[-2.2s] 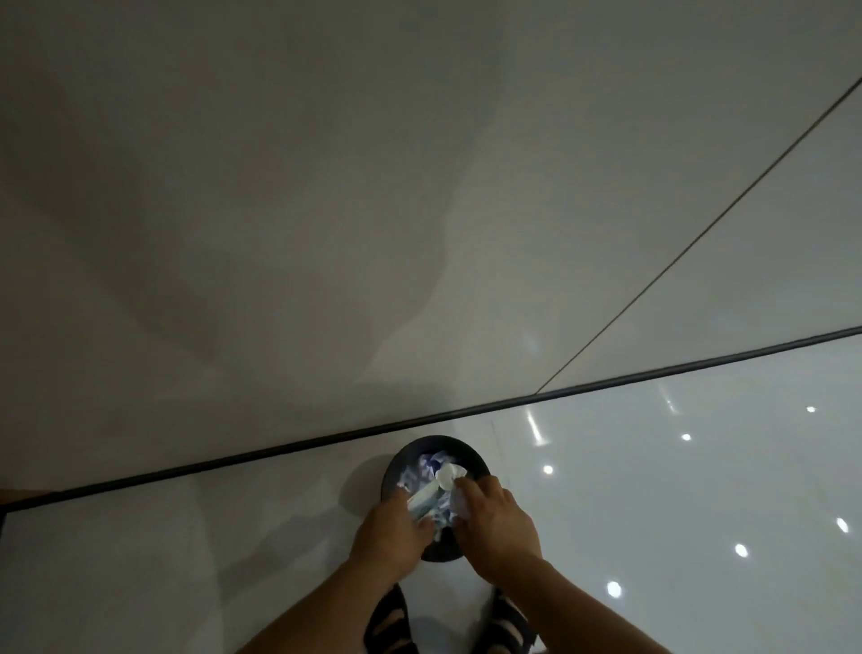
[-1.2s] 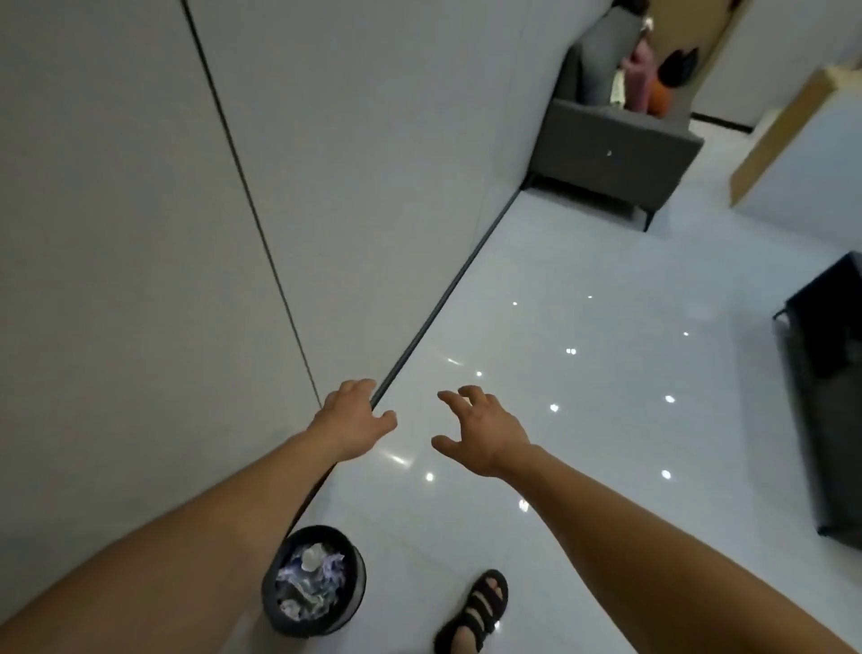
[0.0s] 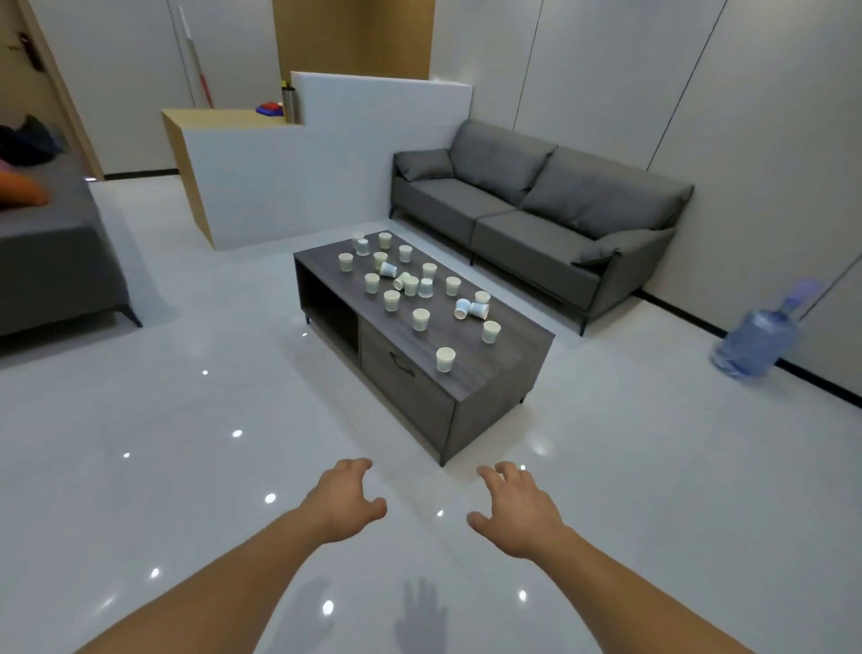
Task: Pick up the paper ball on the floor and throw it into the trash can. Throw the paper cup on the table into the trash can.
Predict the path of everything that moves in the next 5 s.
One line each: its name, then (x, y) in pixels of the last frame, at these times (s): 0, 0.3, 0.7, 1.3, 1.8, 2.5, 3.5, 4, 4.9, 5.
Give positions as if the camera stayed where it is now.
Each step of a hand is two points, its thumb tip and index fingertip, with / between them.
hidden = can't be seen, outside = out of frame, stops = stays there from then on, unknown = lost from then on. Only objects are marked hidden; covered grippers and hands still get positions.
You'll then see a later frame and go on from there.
white and blue paper cup: (444, 359) (444, 359) (444, 359) (444, 359) (443, 342) (449, 331) (479, 459) outside hidden hidden
white and blue paper cup: (490, 332) (490, 332) (490, 332) (490, 332) (490, 332) (489, 333) (467, 411) (419, 636) hidden hidden
left hand: (384, 497)/(365, 456) (418, 405)/(406, 379) (444, 343)/(430, 330) (426, 343)/(419, 337) (443, 338)/(439, 330) (458, 333)/(446, 319) (494, 445)/(461, 471) outside unknown
right hand: (468, 509)/(481, 463) (478, 419)/(491, 392) (481, 345)/(484, 328) (445, 351)/(447, 333) (439, 336)/(444, 329) (491, 336)/(484, 325) (482, 412)/(445, 417) (441, 621)/outside unknown

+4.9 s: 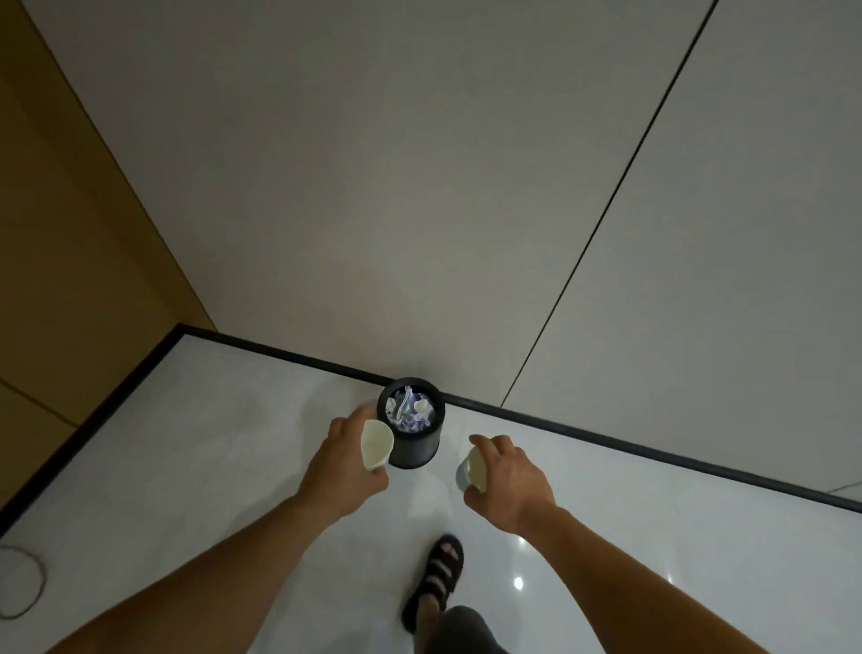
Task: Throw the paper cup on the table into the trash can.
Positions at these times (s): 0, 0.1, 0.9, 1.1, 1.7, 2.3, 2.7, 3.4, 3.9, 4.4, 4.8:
white and blue paper cup: (376, 444) (383, 416) (400, 402) (399, 412) stops
white and blue paper cup: (473, 469) (459, 434) (425, 403) (424, 407) stops
left hand: (388, 473)/(372, 406) (392, 440)/(380, 381) (402, 415)/(402, 388) (398, 421)/(400, 401) (409, 410)/(404, 376) (453, 339)/(462, 307) (578, 447)/(615, 408) outside unknown
right hand: (461, 493)/(471, 435) (449, 454)/(461, 403) (418, 410)/(430, 390) (416, 416)/(428, 393) (420, 399)/(438, 375) (466, 351)/(500, 336) (573, 483)/(643, 488) unknown

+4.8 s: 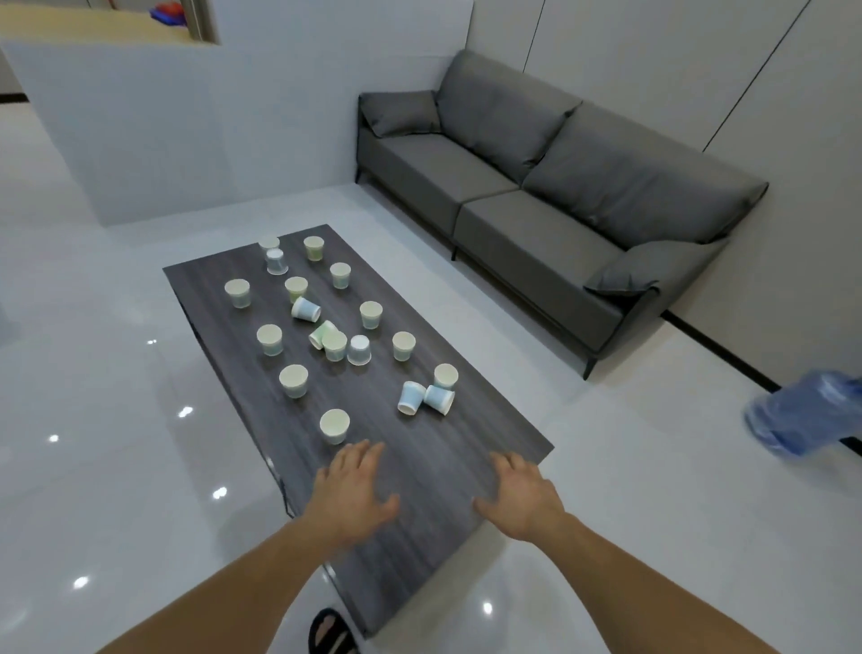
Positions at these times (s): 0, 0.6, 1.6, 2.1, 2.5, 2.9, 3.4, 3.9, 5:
light blue paper cup: (439, 399) (439, 399) (443, 429) (407, 488) (382, 547) outside hidden hidden hidden
light blue paper cup: (411, 398) (411, 398) (411, 398) (416, 410) (409, 462) outside hidden hidden hidden
left hand: (398, 490)/(378, 436) (422, 407)/(394, 384) (448, 432)/(430, 410) (423, 485)/(386, 478) (405, 541)/(365, 543) outside unknown
right hand: (472, 494)/(493, 448) (456, 397)/(463, 372) (441, 420)/(431, 409) (429, 411)/(405, 401) (418, 473)/(396, 454) outside unknown

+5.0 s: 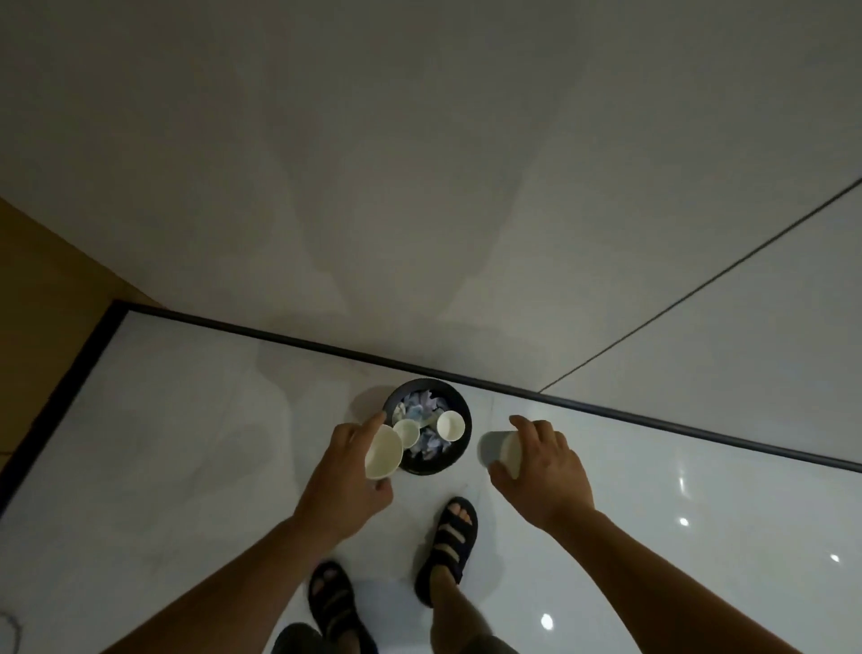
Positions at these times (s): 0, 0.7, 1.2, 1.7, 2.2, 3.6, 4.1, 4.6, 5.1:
light blue paper cup: (382, 452) (415, 437) stops
light blue paper cup: (502, 452) (447, 423) (448, 432) stops
left hand: (388, 481)/(378, 410) (419, 454)/(415, 416) (420, 451)/(412, 413) (448, 388)/(441, 349) (590, 533)/(603, 442) unknown
right hand: (490, 462)/(512, 416) (438, 432)/(459, 407) (433, 439)/(455, 398) (470, 421)/(505, 372) (605, 637)/(722, 587) unknown

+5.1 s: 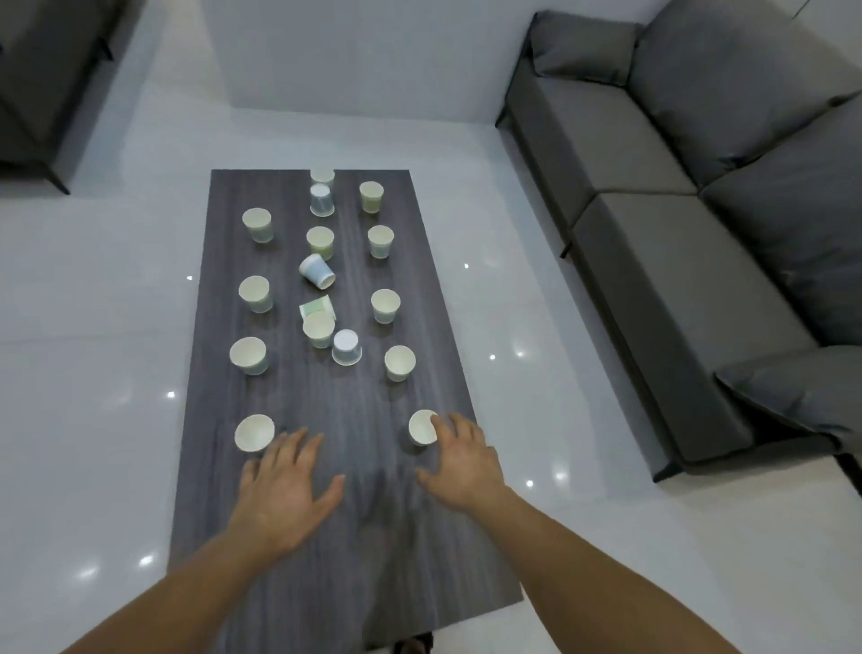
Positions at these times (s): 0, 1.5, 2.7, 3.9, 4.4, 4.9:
white paper cup: (423, 429) (195, 601) outside hidden hidden hidden
white paper cup: (255, 434) (255, 434) outside hidden hidden hidden
left hand: (340, 471)/(319, 428) (188, 619)/(135, 581) unknown
right hand: (416, 467)/(435, 416) (247, 466)/(238, 416) outside unknown

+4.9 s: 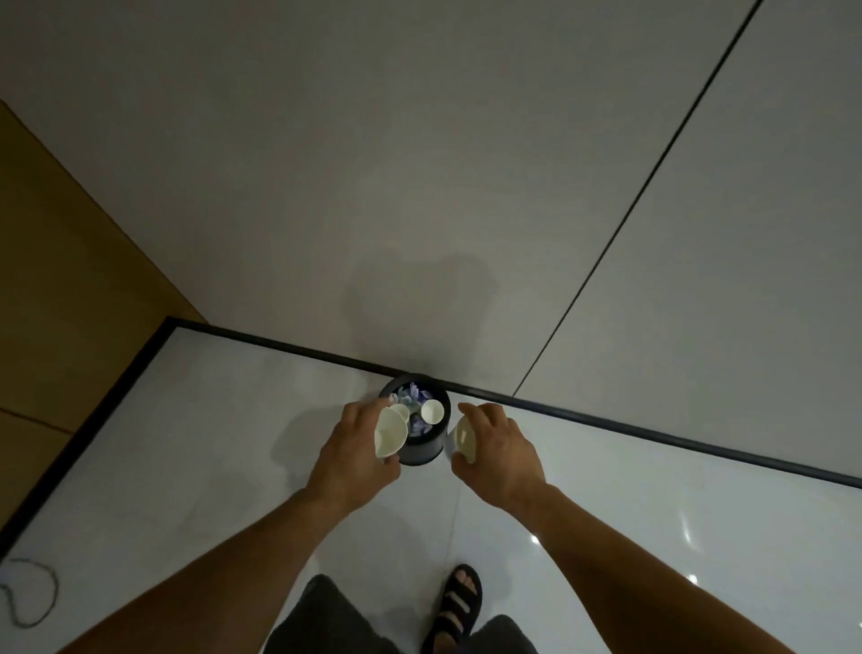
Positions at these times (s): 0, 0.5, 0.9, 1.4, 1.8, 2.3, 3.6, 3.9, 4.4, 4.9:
white paper cup: (391, 433) (394, 402) (401, 415) (406, 420) (406, 420) hidden hidden hidden hidden hidden
white paper cup: (461, 440) (435, 409) (431, 412) (429, 417) (429, 417) hidden hidden hidden hidden hidden
left hand: (399, 458)/(386, 400) (397, 412)/(397, 377) (404, 429)/(403, 398) (414, 434)/(407, 396) (413, 401)/(403, 366) (452, 377)/(461, 329) outside unknown
right hand: (449, 455)/(462, 402) (423, 409)/(440, 385) (421, 417)/(433, 393) (418, 427)/(428, 390) (433, 404)/(450, 368) (455, 393)/(495, 357) unknown

